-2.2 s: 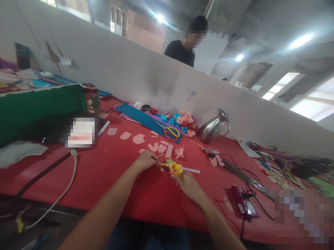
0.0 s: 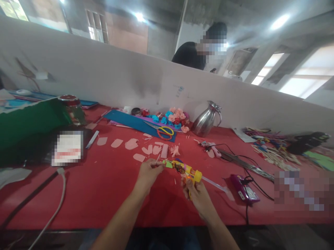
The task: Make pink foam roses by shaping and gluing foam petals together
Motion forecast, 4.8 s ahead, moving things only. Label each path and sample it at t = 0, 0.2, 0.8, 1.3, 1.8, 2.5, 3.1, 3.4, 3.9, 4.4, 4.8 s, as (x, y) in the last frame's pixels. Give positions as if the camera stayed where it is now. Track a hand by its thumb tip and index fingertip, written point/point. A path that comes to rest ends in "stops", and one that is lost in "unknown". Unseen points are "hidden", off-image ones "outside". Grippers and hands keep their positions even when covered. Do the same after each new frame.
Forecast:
yellow hot glue gun: (190, 174) (195, 173) (183, 175) (166, 168) (163, 167) (163, 166) (171, 166) (196, 158) (200, 161) stops
thin stick with pink foam rose core: (159, 163) (140, 158) (141, 172) (144, 180) (144, 180) (145, 181) (145, 180) (144, 180) (143, 181) (129, 165) (160, 154)
pink foam petal: (157, 166) (157, 166) (157, 166) (147, 163) (147, 164) (147, 164) (148, 165) (148, 165) (148, 166) (155, 154) (166, 149)
left hand: (165, 164)/(165, 167) (142, 159)/(141, 161) (136, 171)/(143, 167) (142, 179)/(150, 170) (143, 179)/(150, 172) (143, 179)/(149, 172) (143, 178)/(150, 172) (141, 178)/(149, 172) (140, 179)/(148, 172) (128, 167)/(134, 167) (163, 156)/(163, 150)
right hand: (186, 177)/(183, 186) (193, 175)/(187, 182) (183, 178)/(180, 189) (164, 171)/(166, 180) (161, 170)/(164, 180) (160, 170)/(163, 177) (169, 171)/(165, 166) (199, 161)/(199, 154) (149, 161)/(150, 164) (156, 151)/(158, 153) (168, 146)/(169, 149)

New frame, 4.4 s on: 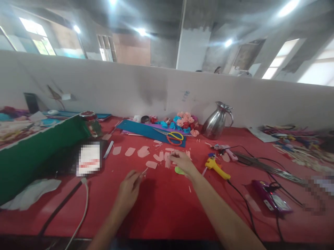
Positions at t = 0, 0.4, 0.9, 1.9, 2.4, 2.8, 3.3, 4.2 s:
thin stick with pink foam rose core: (144, 172) (173, 160) (172, 161) (172, 159) (172, 160) (172, 162) (172, 169) (167, 162)
pink foam petal: (168, 160) (177, 156) (176, 158) (175, 159) (174, 160) (174, 161) (175, 164) (167, 161)
left hand: (143, 175)/(148, 174) (176, 162)/(175, 156) (175, 163)/(173, 162) (173, 164)/(171, 164) (173, 164)/(171, 165) (174, 165)/(171, 167) (174, 166)/(173, 168) (167, 159)/(166, 159)
right hand: (169, 157)/(170, 159) (180, 151)/(181, 154) (178, 153)/(179, 156) (178, 157)/(176, 156) (176, 157)/(176, 158) (175, 157)/(176, 159) (175, 159)/(176, 162) (167, 167)/(164, 167)

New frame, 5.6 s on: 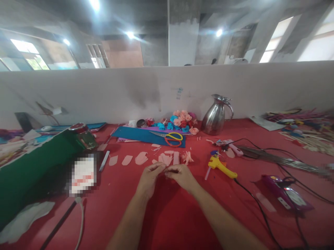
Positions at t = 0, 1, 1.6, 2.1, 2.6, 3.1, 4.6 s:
right hand: (166, 174)/(162, 174) (165, 174)/(165, 180) (166, 176)/(164, 181) (165, 177)/(160, 180) (164, 176)/(161, 180) stops

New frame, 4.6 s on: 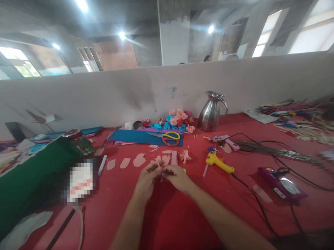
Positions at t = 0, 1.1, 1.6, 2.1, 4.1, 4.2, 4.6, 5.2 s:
thin stick with pink foam rose core: (161, 167) (153, 165) (147, 164) (133, 157) (129, 161) (129, 158) (131, 157) (137, 156)
pink foam petal: (161, 164) (149, 161) (145, 162) (131, 155) (127, 160) (127, 156) (130, 155) (136, 154)
pink foam rose: (185, 156) (185, 156) (185, 156) (185, 156) hidden (185, 122) stops
left hand: (162, 167)/(163, 164) (151, 161)/(150, 162) (147, 164)/(146, 165) (137, 159)/(136, 161) (130, 164)/(131, 162) (133, 164)/(133, 161) (134, 163)/(134, 161) (141, 160)/(140, 158)
right hand: (162, 175)/(160, 178) (161, 175)/(161, 180) (167, 166)/(166, 161) (193, 157)/(191, 159) unknown

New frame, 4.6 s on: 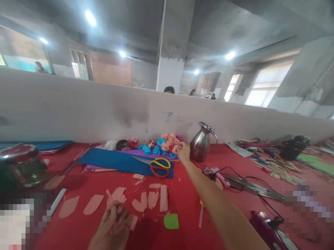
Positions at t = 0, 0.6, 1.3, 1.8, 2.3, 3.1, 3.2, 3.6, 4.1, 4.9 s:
thin stick with pink foam rose core: (110, 197) (121, 197) (149, 221) (136, 212) (151, 214) (146, 217) (146, 218) (148, 217) (140, 211) (104, 214)
pink foam petal: (109, 194) (120, 193) (147, 220) (135, 210) (150, 211) (145, 213) (145, 214) (147, 214) (137, 208) (105, 211)
left hand: (113, 208)/(113, 205) (125, 203)/(124, 202) (148, 224)/(148, 229) (138, 209)/(135, 211) (151, 214)/(150, 209) (149, 219)/(147, 219) (150, 221)/(146, 222) (148, 218)/(147, 215) (146, 215)/(142, 218) (114, 206)/(115, 210)
right hand: (180, 148)/(178, 145) (177, 154)/(177, 148) (156, 213)/(151, 209) (166, 201)/(164, 192) (150, 223)/(147, 218) (148, 228)/(141, 229) (148, 229)/(140, 232) (149, 229)/(141, 229) (148, 229)/(142, 232) (142, 233)/(139, 228)

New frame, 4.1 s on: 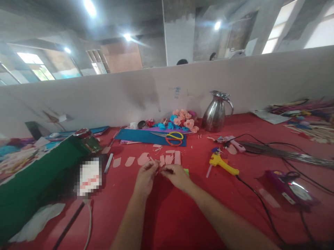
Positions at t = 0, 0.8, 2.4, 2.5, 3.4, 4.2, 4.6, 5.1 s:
yellow hot glue gun: (221, 162) (221, 162) (221, 162) (221, 162) (221, 162) (216, 159) (215, 157) (195, 183)
thin stick with pink foam rose core: (155, 163) (134, 165) (146, 162) (147, 163) (154, 164) (145, 161) (160, 175) (163, 172)
pink foam petal: (153, 161) (134, 163) (148, 160) (148, 160) (156, 163) (146, 159) (161, 173) (164, 169)
pink foam petal: hidden (152, 173) (157, 168) (157, 168) (159, 163) (158, 166) (170, 183) (171, 183)
left hand: (159, 165)/(157, 167) (139, 161)/(140, 163) (152, 161)/(151, 158) unknown
right hand: (163, 173)/(159, 175) (159, 176)/(158, 174) (162, 163)/(162, 164) (161, 164)/(161, 165) (163, 160)/(163, 160) (224, 170)/(221, 160) (215, 168)/(214, 165) (192, 192)/(195, 194)

